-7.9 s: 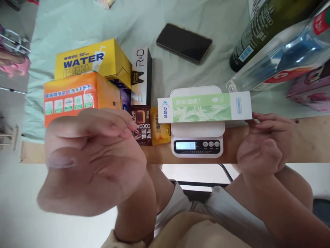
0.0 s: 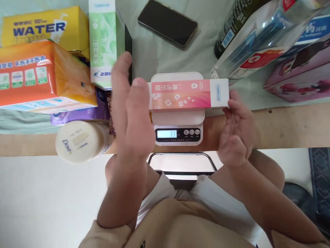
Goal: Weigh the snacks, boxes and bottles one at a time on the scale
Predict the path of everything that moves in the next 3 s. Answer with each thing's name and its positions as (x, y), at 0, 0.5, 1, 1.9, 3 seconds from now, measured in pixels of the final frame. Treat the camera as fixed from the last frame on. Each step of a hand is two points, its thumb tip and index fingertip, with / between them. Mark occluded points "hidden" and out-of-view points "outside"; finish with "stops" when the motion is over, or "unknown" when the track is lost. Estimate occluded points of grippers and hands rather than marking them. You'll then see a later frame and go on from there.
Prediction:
pink toothpaste box: (188, 94) (183, 96) (183, 96) (192, 79) (90, 28)
right hand: (230, 137)/(229, 104) (262, 138)/(252, 121) (258, 135)/(249, 121) (247, 137)/(241, 128) (97, 31)/(103, 29)

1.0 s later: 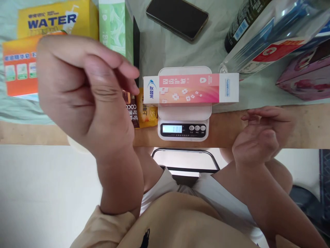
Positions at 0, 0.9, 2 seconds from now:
pink toothpaste box: (191, 89) (202, 72) (99, 18)
right hand: (268, 131)/(259, 117) (256, 132)/(249, 124) (107, 21)/(112, 18)

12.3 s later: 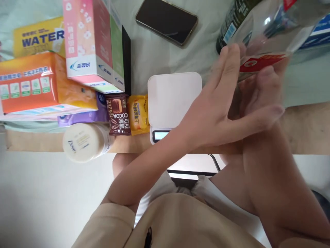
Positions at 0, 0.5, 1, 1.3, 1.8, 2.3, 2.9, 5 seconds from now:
clear bottle with red label: (268, 34) (169, 43) (166, 50) (188, 51) (188, 51) (188, 51) (189, 50) outside

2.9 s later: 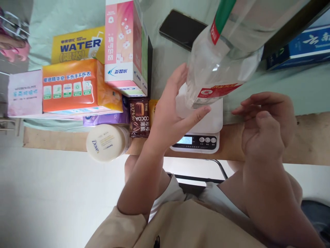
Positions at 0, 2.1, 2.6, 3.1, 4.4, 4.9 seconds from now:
clear bottle with red label: (227, 59) (13, 136) (48, 128) stops
dark green glass bottle: (296, 29) (296, 29) (296, 29) outside (240, 87) (231, 75)
left hand: (211, 117)/(192, 66) (68, 133)/(12, 136) unknown

